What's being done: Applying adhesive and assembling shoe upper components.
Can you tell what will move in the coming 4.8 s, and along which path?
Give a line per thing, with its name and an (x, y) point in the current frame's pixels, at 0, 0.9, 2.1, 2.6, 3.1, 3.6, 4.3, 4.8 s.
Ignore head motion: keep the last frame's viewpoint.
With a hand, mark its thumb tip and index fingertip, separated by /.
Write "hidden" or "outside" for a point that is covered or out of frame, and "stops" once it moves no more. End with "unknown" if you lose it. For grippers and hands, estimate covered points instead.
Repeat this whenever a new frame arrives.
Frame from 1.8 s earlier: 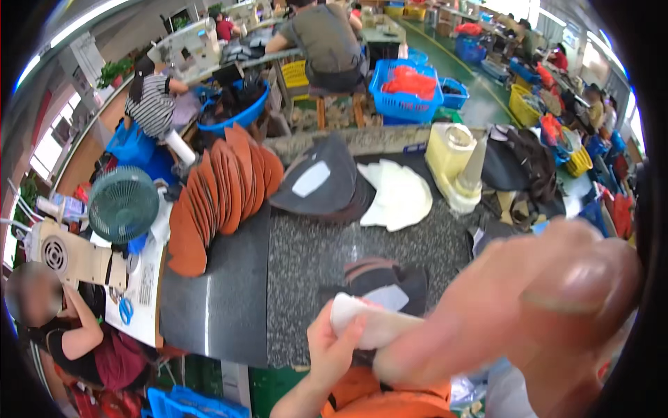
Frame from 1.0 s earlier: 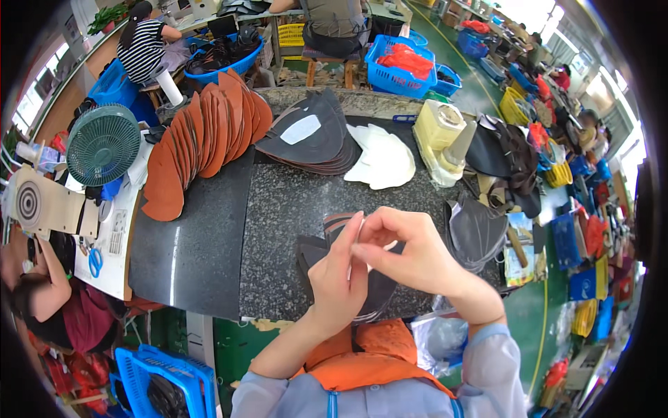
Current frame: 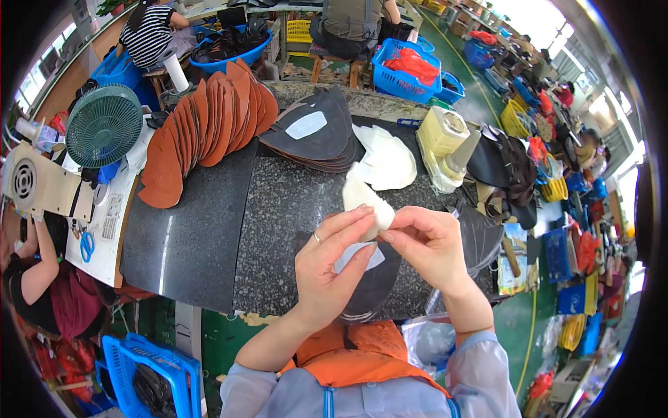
white crescent toe stiffener: (365, 201) (363, 210) (364, 282) (358, 285) stops
white crescent toe stiffener: (390, 159) (390, 159) (390, 159) (390, 159) (340, 195) (338, 212) (349, 219) (257, 248)
black shoe upper with grey patch: (311, 127) (311, 127) (311, 127) (311, 128) (268, 203) stops
left hand: (371, 249)/(375, 221) (360, 245)/(366, 240) (334, 278)/(335, 257) (318, 160)/(326, 133) (291, 240)/(292, 210) (312, 243)/(316, 218) (325, 263)/(328, 235) (247, 240)/(248, 232)
right hand: (384, 236)/(383, 228) (368, 235)/(375, 229) (385, 275)/(387, 273) (377, 190)/(373, 185) (368, 210)/(357, 200) (325, 238)/(319, 235) (340, 261)/(343, 259) (342, 316)/(351, 307)

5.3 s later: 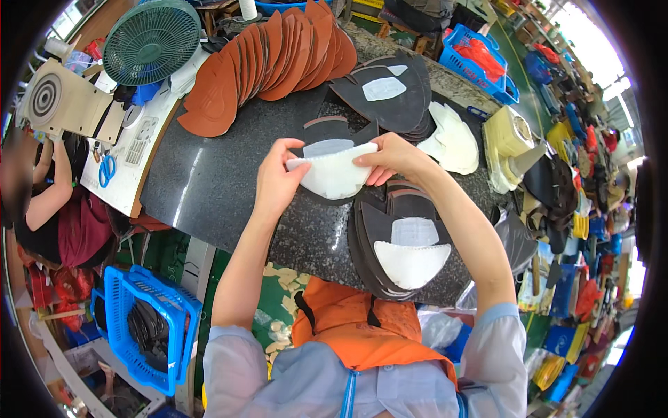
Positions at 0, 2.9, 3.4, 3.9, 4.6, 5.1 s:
dark brown lining piece: (519, 238) (519, 238) (510, 240) (498, 234) (465, 233) (446, 227)
clear plastic backing film: hidden (518, 240) (511, 240) (503, 236) (451, 278) (455, 252)
right hand: (357, 170)/(357, 173) (515, 266)/(512, 266) (498, 272)/(500, 268) (500, 261)/(499, 262) (453, 259)/(451, 259) (441, 259)/(450, 270)

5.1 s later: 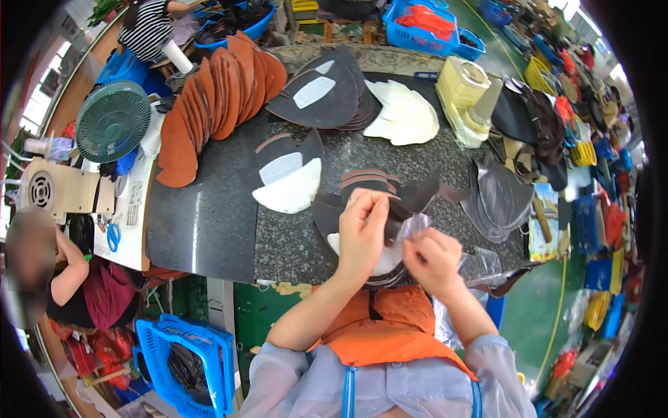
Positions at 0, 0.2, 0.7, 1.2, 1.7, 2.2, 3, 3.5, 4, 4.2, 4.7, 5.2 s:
white crescent toe stiffener: (291, 191) (291, 191) (291, 191) (291, 191) (291, 191) (291, 191) (291, 191) (303, 183) (313, 157) (361, 215) (403, 264) (403, 264)
black shoe upper with grey patch: (282, 169) (282, 169) (282, 169) (282, 169) (282, 169) (282, 169) hidden hidden (303, 150) (350, 199) (388, 208) (388, 208)
dark brown lining piece: (409, 204) (428, 187) (395, 222) (423, 255) (372, 242) (372, 229) (369, 228) (372, 228) (372, 228) (372, 228) hidden hidden
clear plastic backing film: (414, 228) (437, 237) (474, 252) (483, 256) stops
left hand: (377, 200)/(387, 199) (414, 205)/(417, 197) (384, 187)/(396, 186) (361, 253)/(378, 233) (327, 227)/(321, 229) (326, 218)/(318, 220) (342, 213)/(334, 176) (298, 216)/(302, 195) (304, 215)/(307, 192) (367, 270)/(379, 247) (377, 281)/(388, 260) (394, 277)/(401, 258)
right hand: (410, 238)/(422, 246) (427, 199)/(426, 195) (494, 242)/(493, 231) (464, 228)/(430, 218) (411, 227)/(411, 228) (403, 214)/(407, 217) (407, 234)/(404, 212) (467, 223)/(470, 206) (419, 200)/(420, 192) (417, 195)/(417, 188) (495, 219)/(497, 194) (508, 230)/(508, 224)

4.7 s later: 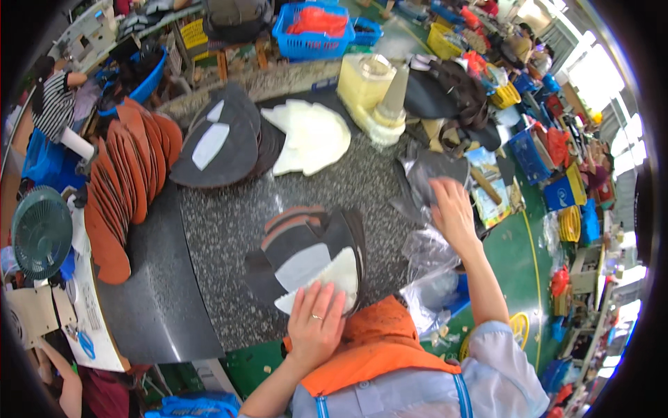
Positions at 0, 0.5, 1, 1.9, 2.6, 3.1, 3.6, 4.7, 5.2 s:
dark brown lining piece: (438, 178) (434, 181) (369, 223) (325, 262) (313, 263) (377, 265) (369, 275) (367, 290) (346, 310)
clear plastic backing film: (438, 178) (439, 180) (377, 232) (342, 238) (415, 243) (435, 236) stops
left hand: (338, 314)/(340, 294) (352, 307)/(351, 289) (361, 268)/(357, 257) (300, 256)/(310, 244) (287, 233)/(294, 228) (308, 311)/(274, 269) (337, 296)/(337, 276) (315, 315)/(309, 313) (296, 315)/(291, 322)
right hand: (436, 207)/(431, 183) (454, 211)/(452, 206) (366, 261)/(361, 257) (344, 269)/(359, 269) (435, 228)/(436, 219) (410, 245)/(370, 245) (394, 252)/(376, 249) (392, 256)/(389, 260) (371, 278)/(374, 271)

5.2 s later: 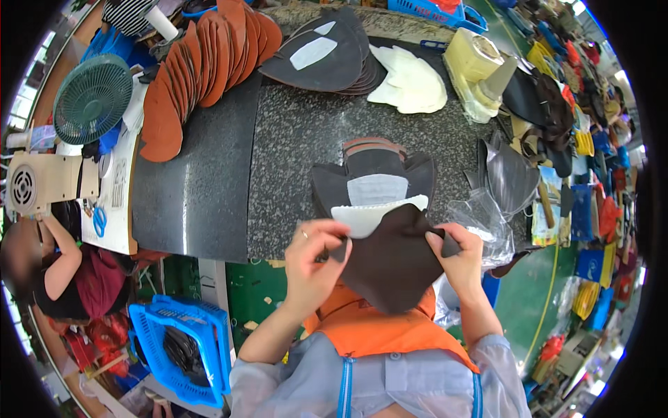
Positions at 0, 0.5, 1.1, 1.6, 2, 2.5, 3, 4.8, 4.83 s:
dark brown lining piece: (395, 258) (375, 215) (415, 222) (452, 244) (442, 266) (401, 254) (373, 220) (377, 202) (377, 202)
left hand: (346, 244)/(339, 250) (333, 197)/(321, 196) (389, 229)/(389, 164) (400, 224)/(405, 209) (390, 249)/(399, 238) (349, 247)/(345, 247) (325, 191)/(315, 192) (367, 197)/(352, 153) (361, 193)/(347, 153)
right hand: (429, 235)/(435, 230) (406, 190)/(415, 191) (430, 214)/(437, 212) (450, 232)/(463, 231) (464, 253)/(478, 248) (437, 233)/(441, 230) (412, 191)/(417, 189) (392, 249)/(383, 217) (390, 247)/(382, 215)

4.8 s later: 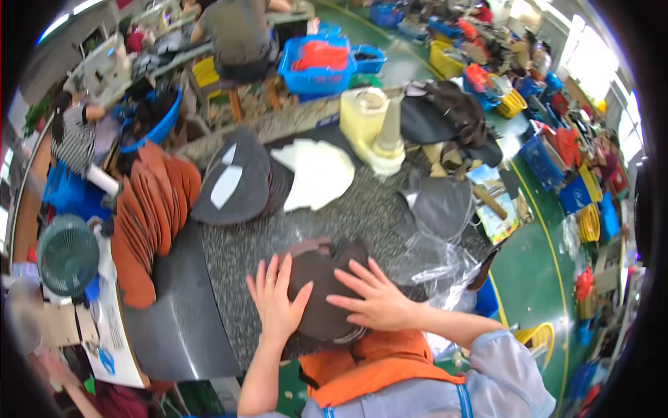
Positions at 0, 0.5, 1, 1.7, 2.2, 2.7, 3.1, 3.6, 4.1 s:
small white rounded case: hidden hidden hidden hidden hidden hidden hidden (443, 339) (394, 317)
left hand: (311, 286)/(286, 258) (332, 311)/(319, 285) (368, 328)/(359, 297) (410, 350)/(414, 343) (389, 346)/(379, 335) (394, 323)/(383, 310) (383, 319)/(385, 316) (358, 373)/(358, 357) (393, 329)/(394, 308)
right hand: (354, 320)/(332, 300) (350, 319)/(336, 296) (416, 336)/(413, 342) (438, 347)/(434, 346) (417, 348)/(415, 341) (408, 332)/(404, 325) (404, 337)/(397, 325) (443, 350)/(444, 344) (402, 320)/(385, 308)

